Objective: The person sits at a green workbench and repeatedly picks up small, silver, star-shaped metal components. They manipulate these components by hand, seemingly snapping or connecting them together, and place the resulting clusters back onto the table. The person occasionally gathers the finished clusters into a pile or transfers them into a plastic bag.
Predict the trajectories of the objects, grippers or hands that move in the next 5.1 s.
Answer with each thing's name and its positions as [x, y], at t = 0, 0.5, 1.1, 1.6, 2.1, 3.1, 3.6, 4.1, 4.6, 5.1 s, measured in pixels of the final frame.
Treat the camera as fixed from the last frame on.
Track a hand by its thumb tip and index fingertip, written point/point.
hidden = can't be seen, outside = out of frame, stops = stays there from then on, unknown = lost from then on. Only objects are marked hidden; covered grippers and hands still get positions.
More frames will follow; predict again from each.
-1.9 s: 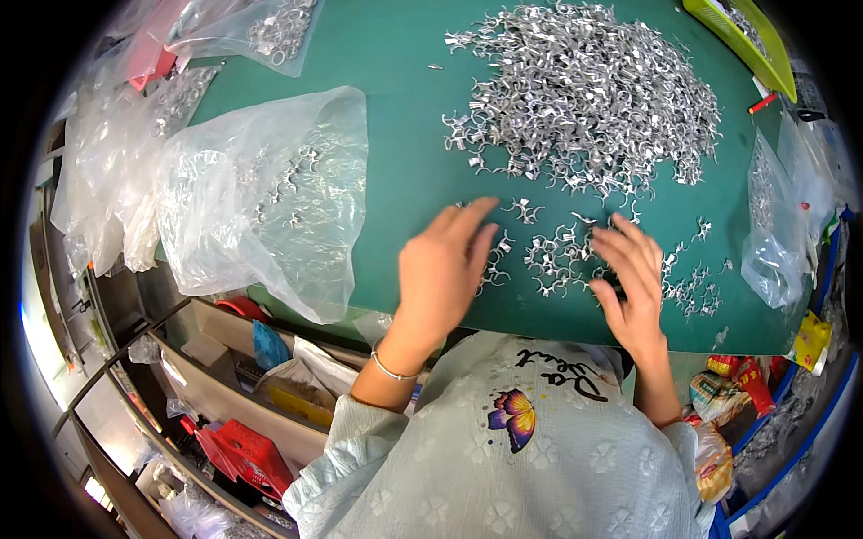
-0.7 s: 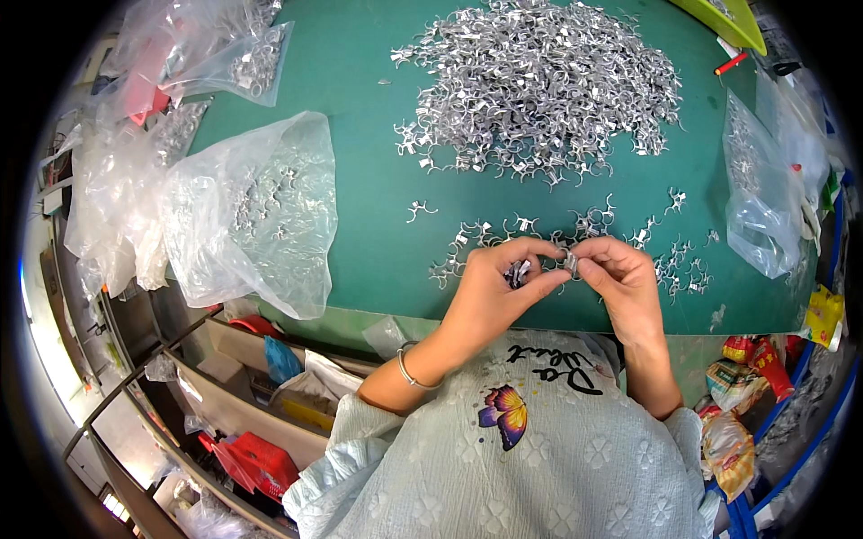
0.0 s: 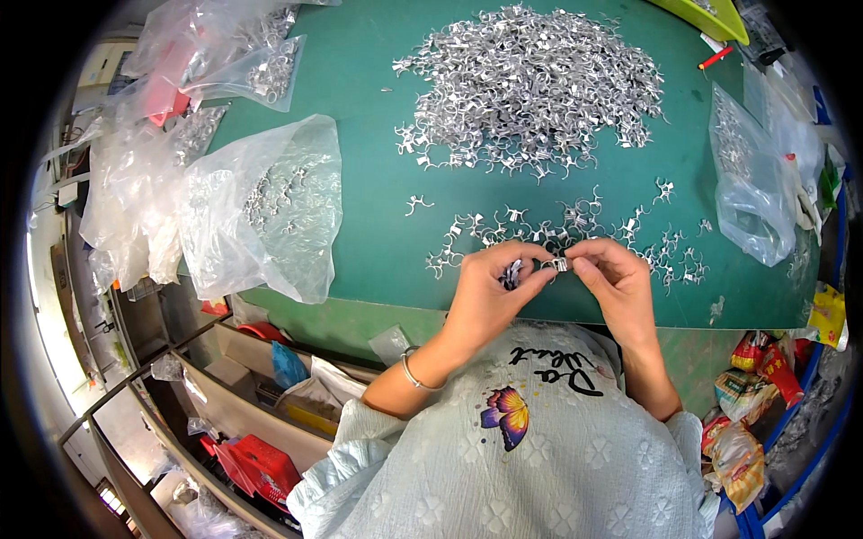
bunch of silver metal clips: [511, 275] [501, 258] [515, 275] [520, 280] [518, 282] [524, 290] [526, 299] [524, 307] [524, 307] [523, 300]
silver pronged metal clip: hidden hidden [557, 264] [570, 265] [577, 268] [570, 289] [570, 299] [575, 302] stops
left hand: [548, 273]/[547, 259] [532, 254]/[529, 244] [549, 269]/[547, 259] [560, 277]/[560, 266] [557, 274]/[565, 279] [566, 303]/[573, 266] [569, 328]/[578, 268] [570, 329]/[583, 273] [571, 327]/[582, 274] [565, 308]/[571, 294]
right hand: [572, 264]/[565, 250] [598, 250]/[601, 233] [568, 274]/[566, 257] [576, 274]/[574, 260] [584, 276]/[578, 263] [570, 295]/[579, 281] [572, 306]/[578, 294] stops

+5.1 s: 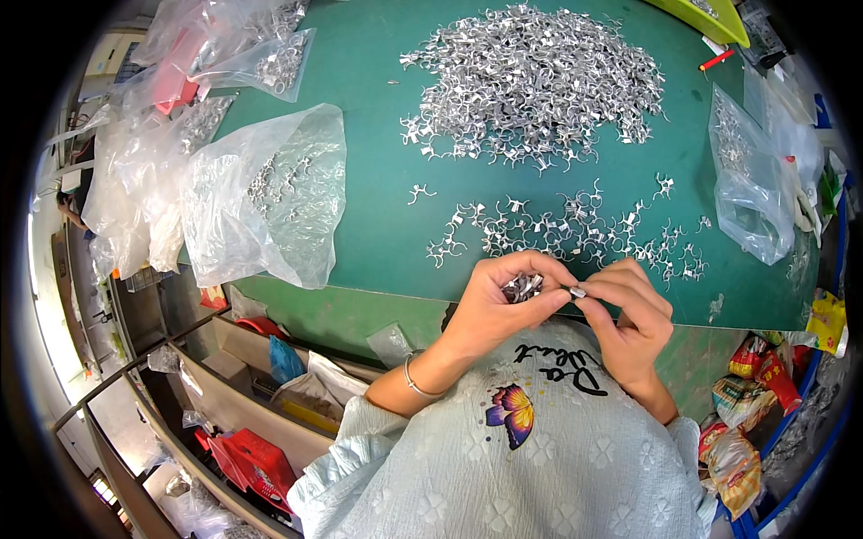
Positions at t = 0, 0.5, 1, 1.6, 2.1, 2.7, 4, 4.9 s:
bunch of silver metal clips: [523, 287] [523, 286] [523, 286] [521, 283] [528, 278] [556, 299] [642, 277] hidden
silver pronged metal clip: [577, 292] [577, 290] [576, 294] [574, 288] [568, 278] [596, 275] hidden hidden
left hand: [565, 296]/[572, 282] [565, 294]/[571, 280] [562, 294]/[564, 283] [558, 288]/[561, 281] [560, 276]/[564, 269] [579, 258]/[594, 262] [639, 282]/[661, 263] [548, 238]/[565, 231]
right hand: [573, 298]/[582, 284] [572, 299]/[580, 286] [573, 298]/[577, 294] [571, 303]/[575, 290] [572, 287]/[569, 288] [605, 286]/[605, 284] [647, 248]/[625, 228] [767, 200]/[752, 175]

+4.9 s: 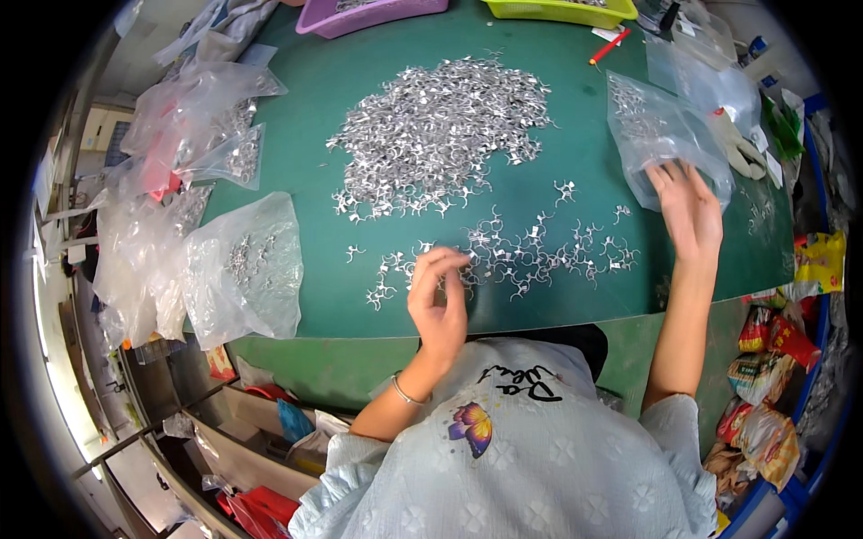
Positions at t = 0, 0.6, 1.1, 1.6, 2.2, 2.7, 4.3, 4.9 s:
left hand: [458, 268]/[468, 259] [465, 289]/[472, 261] [414, 281]/[402, 251] [460, 304]/[472, 276] [447, 308]/[455, 292] [468, 268]/[475, 242] [473, 278]/[475, 254] [450, 293]/[454, 274]
right hand: [687, 163]/[669, 145] [568, 273]/[587, 229] [554, 286]/[561, 239] [522, 301]/[510, 264] [537, 281]/[535, 259] [535, 276]/[536, 254] [516, 268]/[521, 254] [494, 274]/[491, 251]

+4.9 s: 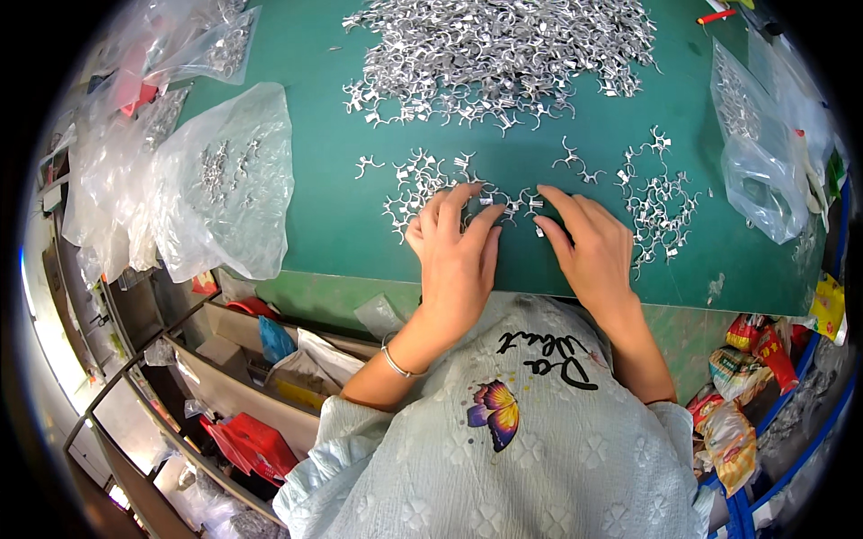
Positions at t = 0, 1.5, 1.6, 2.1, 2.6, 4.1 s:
silver pronged metal clip: hidden [495, 208] [503, 211] [571, 199] hidden hidden
left hand: [488, 234]/[499, 211] [477, 253]/[470, 225] [479, 246]/[474, 218] [471, 266]/[452, 235] [468, 269]/[462, 249] [458, 226]/[451, 196]
right hand: [548, 221]/[553, 192] [512, 213]/[516, 200] [520, 213]/[524, 206] [597, 221]/[592, 219] [561, 216]/[556, 210] [508, 203]/[503, 184]

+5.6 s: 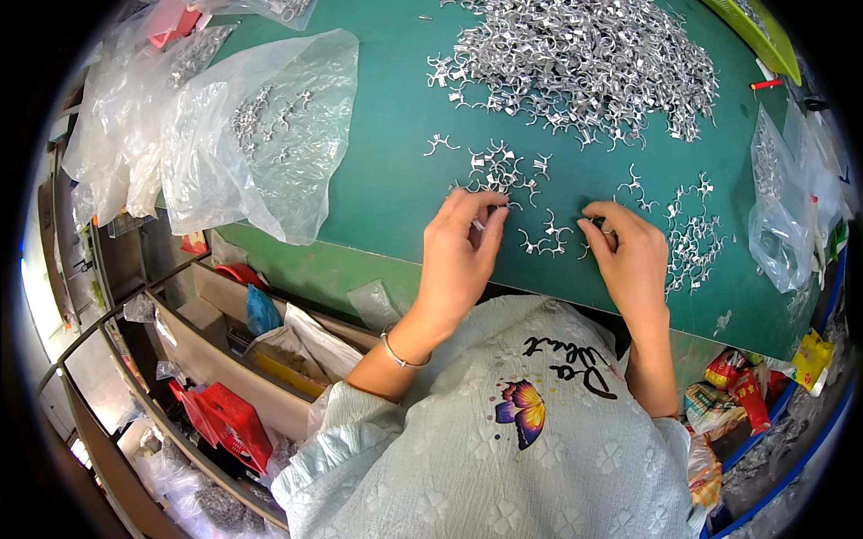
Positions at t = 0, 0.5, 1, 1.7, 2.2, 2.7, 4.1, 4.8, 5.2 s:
small bunch of silver metal clips: [479, 224] hidden hidden [433, 225] hidden hidden hidden hidden [481, 278]
left hand: [504, 213]/[502, 193] [531, 223]/[524, 200] [562, 191]/[557, 169] [464, 207]/[467, 201] [473, 218]/[463, 195] [479, 188]/[467, 165] [470, 177]/[463, 159] [428, 173]/[438, 164] [479, 250]/[513, 264]
right hand: [582, 221]/[589, 208] [569, 188]/[572, 177] [600, 197]/[598, 186] [521, 212]/[523, 185] [541, 200]/[542, 178] [526, 194]/[528, 183] [558, 196]/[567, 182] [595, 184]/[563, 192] [590, 206]/[558, 257]

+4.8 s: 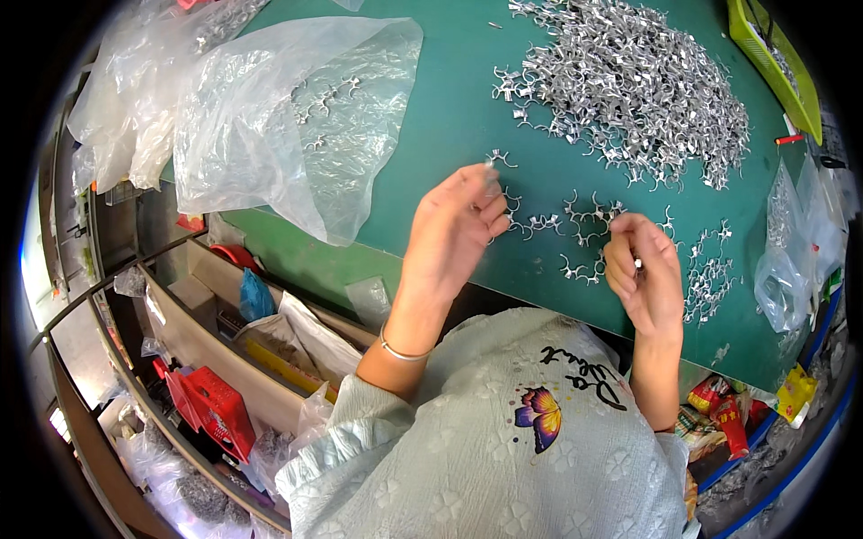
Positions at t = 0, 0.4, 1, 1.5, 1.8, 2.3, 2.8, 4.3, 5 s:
small bunch of silver metal clips: hidden [519, 298] [538, 300] [553, 301] [551, 284] hidden hidden hidden hidden
left hand: [485, 190]/[493, 182] [521, 271]/[550, 287] [538, 273]/[557, 281] [580, 304]/[588, 290] [573, 282]/[577, 267] [616, 297]/[604, 319] [625, 307]/[636, 292] [640, 308]/[648, 294] [638, 313]/[646, 300]
right hand: [637, 222]/[608, 226] [632, 243]/[598, 287] [656, 282]/[670, 261] [591, 295]/[618, 253] [629, 315]/[643, 290] [669, 316]/[694, 297] [683, 329]/[697, 311] [686, 310]/[704, 304] [714, 328]/[704, 319]

